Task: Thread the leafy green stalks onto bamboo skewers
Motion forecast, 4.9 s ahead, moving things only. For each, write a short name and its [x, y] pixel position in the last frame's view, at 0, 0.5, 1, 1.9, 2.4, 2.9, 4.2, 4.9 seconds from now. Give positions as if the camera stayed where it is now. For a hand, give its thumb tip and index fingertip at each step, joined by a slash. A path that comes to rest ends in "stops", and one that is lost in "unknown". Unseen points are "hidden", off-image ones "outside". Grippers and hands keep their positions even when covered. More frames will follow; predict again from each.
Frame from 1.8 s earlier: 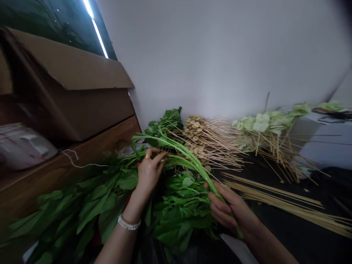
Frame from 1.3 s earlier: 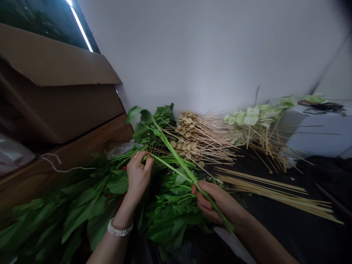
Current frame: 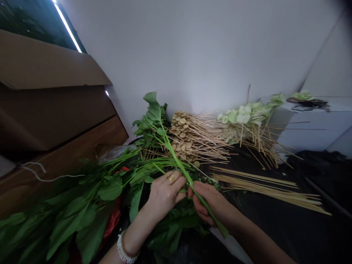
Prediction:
thick leafy green stalk: [186, 175] [189, 177] [190, 178] [198, 160] [191, 164] [190, 168] [203, 159] [200, 165]
bunch of picked green leaves: [153, 180] [147, 180] [132, 151] [135, 169] [115, 159] [152, 179] [147, 167] [146, 176]
left hand: [185, 184]/[184, 188] [157, 166]/[162, 170] [142, 144]/[143, 145] [147, 155]/[152, 149] [121, 150]/[129, 151] [185, 179]/[186, 172] [151, 160]/[156, 160] [160, 163]/[160, 163]
right hand: [193, 182]/[189, 197] [196, 184]/[194, 201] [192, 190]/[184, 185] [205, 180]/[198, 177] [201, 182]/[194, 179] [198, 184]/[191, 180] [206, 174]/[204, 171] [206, 175]/[200, 179]

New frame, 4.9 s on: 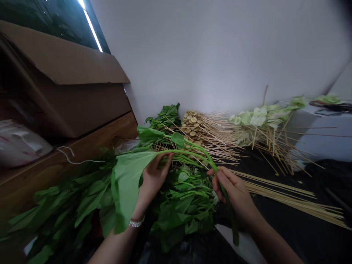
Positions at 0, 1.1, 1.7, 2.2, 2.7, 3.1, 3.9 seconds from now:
thick leafy green stalk: [210, 161] [198, 168] [204, 168] [201, 172] [205, 171] [213, 184] [201, 179]
bunch of picked green leaves: [158, 166] [162, 160] [168, 172] [163, 172] [162, 161] [158, 160] [162, 170]
left hand: [172, 156]/[172, 156] [164, 155]/[168, 154] [175, 160]/[178, 156] [190, 172]/[193, 167] [167, 158]/[172, 160] [162, 154]/[166, 154] [183, 170]/[198, 163]
right hand: [216, 170]/[209, 175] [205, 177]/[200, 183] [207, 174]/[202, 180] [204, 178]/[201, 185] [207, 176]/[201, 181] [209, 173]/[202, 176] [200, 182]/[198, 184]

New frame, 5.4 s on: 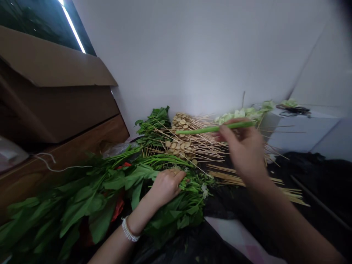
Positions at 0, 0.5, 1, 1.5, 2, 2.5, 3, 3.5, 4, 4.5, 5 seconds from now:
branching leafy green stalk: hidden [172, 157] [170, 154] [197, 137] [171, 156] [165, 156] [168, 159] [176, 146] [179, 146] [182, 139] [179, 148]
bunch of picked green leaves: [151, 176] [146, 170] [148, 178] [160, 175] [159, 175] [161, 175] [161, 172] [153, 169] [152, 167] [151, 166] [155, 172]
yellowish green leaf with stem: hidden hidden hidden hidden hidden [138, 168] [143, 156] [148, 143] [115, 167] [50, 213] [50, 213]
left hand: [185, 181]/[184, 180] [165, 163]/[165, 164] [174, 182]/[175, 182] [175, 170]/[177, 168] [180, 170]/[179, 169] [175, 168]/[174, 173] [175, 164]/[170, 175] [167, 163]/[167, 165] unknown
right hand: [218, 127]/[224, 125] [184, 161]/[179, 163] [183, 157]/[181, 157] [194, 155]/[194, 159] [182, 175]/[183, 177] [186, 173]/[180, 172] [191, 172]/[182, 165] [188, 167]/[185, 171] [189, 166]/[186, 167] [192, 164]/[190, 170] [188, 169]/[186, 177]

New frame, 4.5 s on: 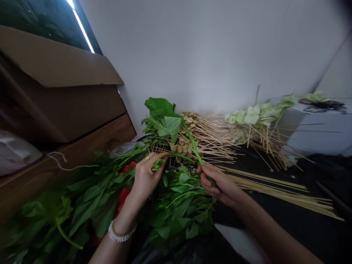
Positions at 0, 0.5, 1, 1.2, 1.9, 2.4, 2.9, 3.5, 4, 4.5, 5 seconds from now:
branching leafy green stalk: [190, 139] [186, 149] [177, 152] [177, 152] [185, 144] [183, 150] [178, 158] [193, 138] [183, 160] [186, 162] [193, 148]
bunch of picked green leaves: [157, 167] [162, 174] [165, 171] [165, 171] [159, 165] [163, 175] [163, 170] [138, 160] [158, 170] [163, 169] [138, 159]
left hand: [165, 160]/[169, 154] [164, 164]/[171, 156] [161, 163]/[175, 153] [165, 165]/[175, 155] [160, 159]/[165, 156] [167, 164]/[172, 156] [165, 161]/[169, 155] [141, 153]/[146, 151] [162, 162]/[165, 155] [166, 163]/[172, 159] [138, 152]/[142, 151]
right hand: [201, 167]/[199, 173] [197, 172]/[194, 180] [191, 177]/[194, 187] [192, 176]/[196, 185] [199, 168]/[197, 176] [195, 173]/[200, 182] [193, 180]/[194, 183] [211, 168]/[206, 162] [208, 169]/[201, 162] [203, 172]/[200, 163] [214, 161]/[209, 156]

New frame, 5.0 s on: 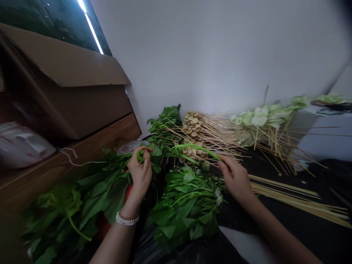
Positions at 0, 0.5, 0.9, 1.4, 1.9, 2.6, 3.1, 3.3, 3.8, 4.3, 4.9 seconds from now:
branching leafy green stalk: [198, 148] [193, 155] [203, 144] [198, 148] [193, 163] [189, 164] [202, 163] [191, 177] [227, 153] [209, 154] [188, 158]
bunch of picked green leaves: [144, 157] [162, 166] [141, 157] [146, 161] [170, 175] [164, 165] [149, 161] [149, 162] [184, 186] [180, 183] [186, 191]
left hand: [144, 151]/[148, 150] [170, 160]/[174, 155] [145, 151]/[150, 151] [153, 153]/[154, 148] [171, 169]/[184, 160] [171, 162]/[175, 165] [152, 154]/[156, 154] [153, 154]/[156, 154] [200, 185]/[203, 174] [211, 188]/[209, 171] [190, 153]/[193, 155]
right hand: [219, 162]/[214, 157] [216, 165]/[211, 160] [224, 160]/[219, 157] [218, 164]/[212, 158] [211, 169]/[206, 163] [203, 172]/[197, 169] [207, 170]/[206, 168] [195, 180]/[194, 175] [218, 159]/[211, 165] [212, 168]/[209, 163] [208, 174]/[203, 161]

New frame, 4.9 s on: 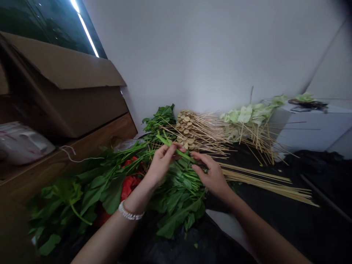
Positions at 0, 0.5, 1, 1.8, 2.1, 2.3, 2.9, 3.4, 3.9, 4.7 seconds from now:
curved leafy green stalk: [161, 151] [161, 151] [161, 151] [176, 147] [183, 144] [197, 132] [183, 152] [183, 154] [183, 153] [187, 163]
right hand: [195, 165]/[191, 154] [177, 175]/[180, 159] [172, 219]/[164, 192] [192, 161]/[190, 150] [202, 156]/[195, 158] [209, 153]/[205, 148] [205, 163]/[198, 155] [202, 164]/[198, 156] [200, 164]/[196, 163] [194, 168]/[192, 167]

